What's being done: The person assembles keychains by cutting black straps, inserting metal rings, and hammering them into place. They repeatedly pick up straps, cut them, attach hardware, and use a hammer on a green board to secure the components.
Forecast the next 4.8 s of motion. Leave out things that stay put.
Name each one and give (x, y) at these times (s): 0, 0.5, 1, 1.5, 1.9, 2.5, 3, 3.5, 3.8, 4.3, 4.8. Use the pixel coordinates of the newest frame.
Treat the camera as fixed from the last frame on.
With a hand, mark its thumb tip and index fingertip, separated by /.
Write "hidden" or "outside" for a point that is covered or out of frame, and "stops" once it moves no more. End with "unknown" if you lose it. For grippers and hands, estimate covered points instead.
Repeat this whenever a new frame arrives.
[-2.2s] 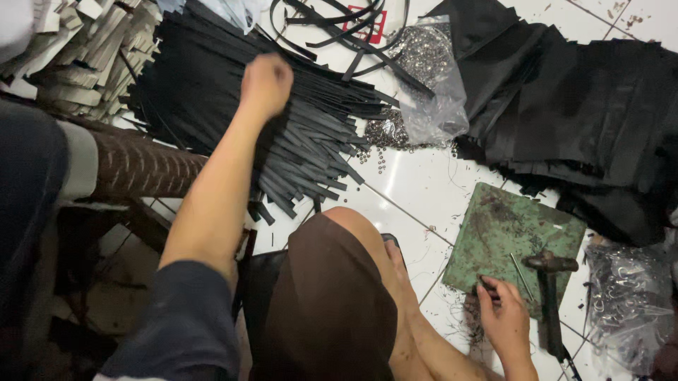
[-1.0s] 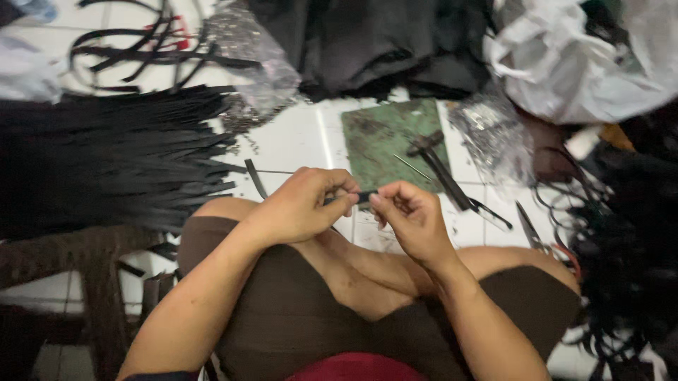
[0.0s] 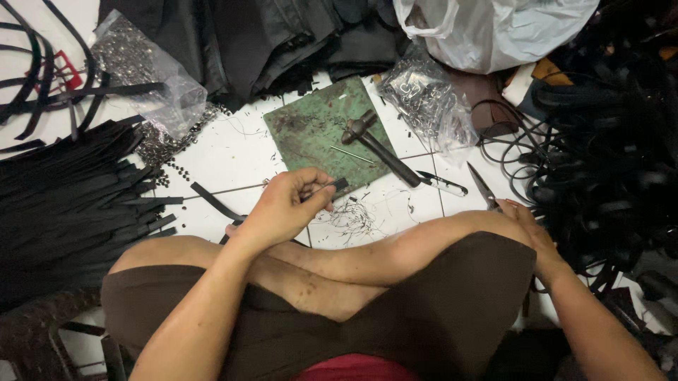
black strap: (249, 220) (230, 228) (215, 240) (218, 240) (227, 234) (224, 235) (226, 235) (231, 218) (249, 223) (275, 209) (282, 213)
orange-handled scissors: (494, 203) (500, 197) (350, 281) (360, 269) (369, 244) (366, 245) (370, 240) (482, 173) (507, 203) (497, 200) (497, 200)
left hand: (333, 189)/(335, 193) (312, 193)/(312, 196) (291, 222)/(300, 211) (295, 221)/(303, 209) (294, 213)/(302, 204) (294, 206)/(303, 207) (294, 205)/(302, 209) (286, 200)/(297, 190) (287, 192)/(308, 184) (340, 204)/(349, 191) (349, 186)/(352, 183)
right hand: (498, 217)/(500, 199) (492, 210)/(489, 175) (356, 303)/(339, 281) (353, 288)/(350, 265) (369, 255)/(373, 225) (371, 254)/(371, 224) (373, 255)/(376, 223) (479, 191)/(487, 165) (505, 214)/(506, 195) (459, 129)/(456, 127) (450, 139)/(443, 137)

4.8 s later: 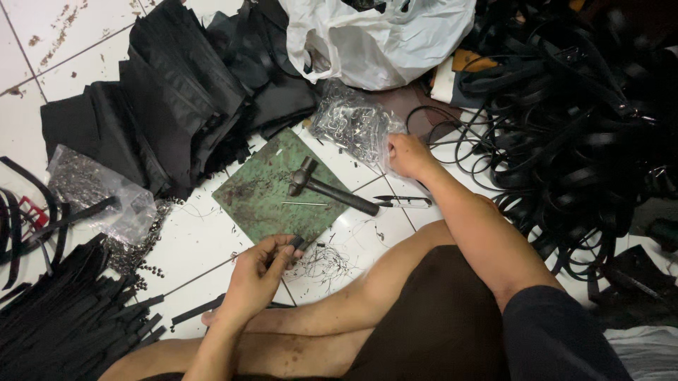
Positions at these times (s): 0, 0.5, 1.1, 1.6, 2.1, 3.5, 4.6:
black strap: (228, 298) (224, 299) (214, 308) (205, 314) (210, 316) (275, 261) (277, 255)
metal snap hook: hidden hidden (402, 144) (408, 143) (412, 138) (384, 139) (394, 140)
left hand: (290, 248)/(296, 241) (288, 246)/(293, 240) (276, 249)/(282, 243) (271, 256)/(279, 247) (271, 243)/(273, 235) (385, 140)/(383, 140) (396, 148)/(386, 131)
right hand: (397, 153)/(390, 153) (393, 156)/(389, 155) (403, 149)/(401, 142) (405, 137)/(407, 130) (410, 125)/(412, 124) (389, 145)/(381, 139) (401, 138)/(400, 128)

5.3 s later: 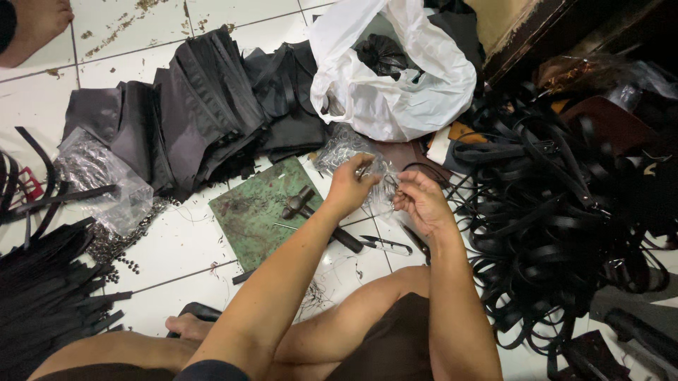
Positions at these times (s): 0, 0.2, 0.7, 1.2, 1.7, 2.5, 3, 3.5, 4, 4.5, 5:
black strap: (252, 274) (354, 182) (228, 287) (222, 296) (245, 291) (247, 294) (246, 293) (246, 293) (246, 294) (235, 299) (159, 308)
metal snap hook: (394, 182) (395, 182) (287, 264) (252, 275) (265, 281) (268, 284) (273, 282) (276, 283) (278, 282) (276, 283) (295, 264)
left hand: (379, 178)/(373, 159) (374, 182)/(356, 171) (220, 292)/(234, 293) (213, 303)/(226, 296) (226, 304)/(234, 296) (232, 300)/(243, 302) (233, 306)/(242, 300) (238, 304)/(247, 300) (234, 306)/(240, 306) (235, 306)/(243, 304) (26, 356)/(36, 349)
right hand: (399, 185)/(400, 175) (398, 182)/(397, 163) (284, 280)/(282, 253) (255, 274)/(254, 268) (256, 282)/(256, 274) (253, 295)/(257, 286) (259, 288)/(260, 287) (257, 291)/(258, 288) (261, 292)/(262, 287) (261, 291)/(262, 287) (281, 269)/(286, 269)

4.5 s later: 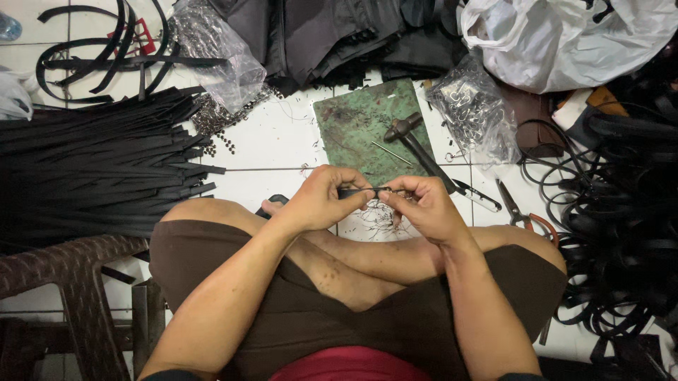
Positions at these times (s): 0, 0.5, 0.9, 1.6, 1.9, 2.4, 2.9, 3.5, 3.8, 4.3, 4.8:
black strap: (358, 194) (289, 180) (285, 192) (360, 188) (351, 182) (288, 170) (291, 177) (287, 173) (286, 173) (288, 178) (288, 179)
metal snap hook: (396, 192) (415, 180) (405, 182) (386, 186) (378, 182) (360, 166) (360, 163) (352, 165) (349, 165) (357, 165) (358, 165)
left hand: (366, 198)/(371, 199) (182, 185)/(185, 182) (180, 264)/(219, 211) (354, 192)/(354, 191) (352, 185)/(348, 183) (336, 160)/(335, 167) (338, 162)/(336, 166) (335, 162)/(336, 164) (337, 172)/(337, 169) stops
right hand: (380, 195)/(379, 192) (400, 181)/(402, 183) (388, 182)/(391, 184) (370, 188)/(369, 185) (362, 186)/(362, 182) (354, 172)/(353, 171) (356, 166)/(355, 166) (346, 169)/(344, 166) (346, 171)/(345, 171) (349, 172)/(351, 158) (353, 174)/(354, 153)

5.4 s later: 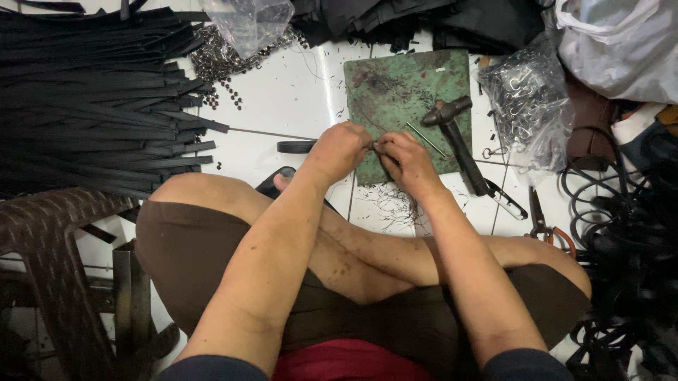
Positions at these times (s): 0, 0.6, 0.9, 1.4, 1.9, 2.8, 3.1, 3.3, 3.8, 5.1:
thin metal punch: (426, 139) (426, 139) (426, 139) (425, 136) (400, 144) (390, 142) (388, 142) (383, 142) (376, 139) (368, 141)
dark hammer: (457, 141) (457, 141) (457, 141) (457, 141) (457, 141) (457, 141) (457, 141) (457, 141) (457, 141) (402, 163)
left hand: (362, 151)/(362, 149) (364, 149)/(363, 150) (365, 152)/(364, 152) (366, 151)/(366, 151) (365, 150)/(367, 145) (363, 151)/(364, 131) (362, 151)/(363, 132) (363, 152)/(363, 131) (366, 144)/(378, 133) (368, 149)/(365, 151)
right hand: (381, 155)/(378, 153) (382, 157)/(375, 153) (388, 151)/(383, 148) (430, 147)/(438, 143) (405, 144)/(399, 138) (386, 140)/(381, 140) (385, 140)/(380, 140) (381, 140)/(377, 140) (373, 143)/(373, 147) (392, 171)/(407, 174)

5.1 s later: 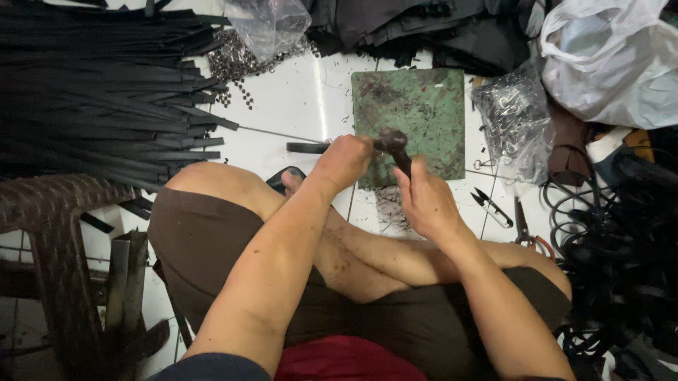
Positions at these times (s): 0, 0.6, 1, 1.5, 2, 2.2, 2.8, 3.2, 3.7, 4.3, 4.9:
black strap: (311, 147) (308, 148) (308, 156) (314, 149) (310, 156) (311, 47) (143, 47) (117, 42) (180, 61) (272, 120) outside
metal snap hook: hidden (385, 150) (384, 150) (406, 139) (381, 67) (365, 21) outside outside outside (296, 31) hidden
thin metal punch: (373, 144) (377, 145) (386, 149) (399, 156) (420, 193) (416, 184) (409, 164) (405, 153) stops
dark hammer: (405, 164) (436, 136) (453, 150) stops
left hand: (370, 154)/(367, 155) (372, 151)/(372, 149) (367, 153)/(365, 141) (388, 150)/(386, 146) (384, 133)/(381, 138) (329, 43)/(332, 34) outside outside (158, 20)/(151, 16) (289, 68)/(291, 64) outside
right hand: (396, 170)/(409, 175) (427, 142)/(437, 151) (401, 135)/(406, 125) (394, 170)/(394, 167) (405, 185)/(401, 184) (401, 182)/(403, 186) (395, 154)/(400, 152) (283, 129)/(280, 123) (317, 68)/(315, 59) (338, 100)/(339, 97) (323, 128)/(323, 125)

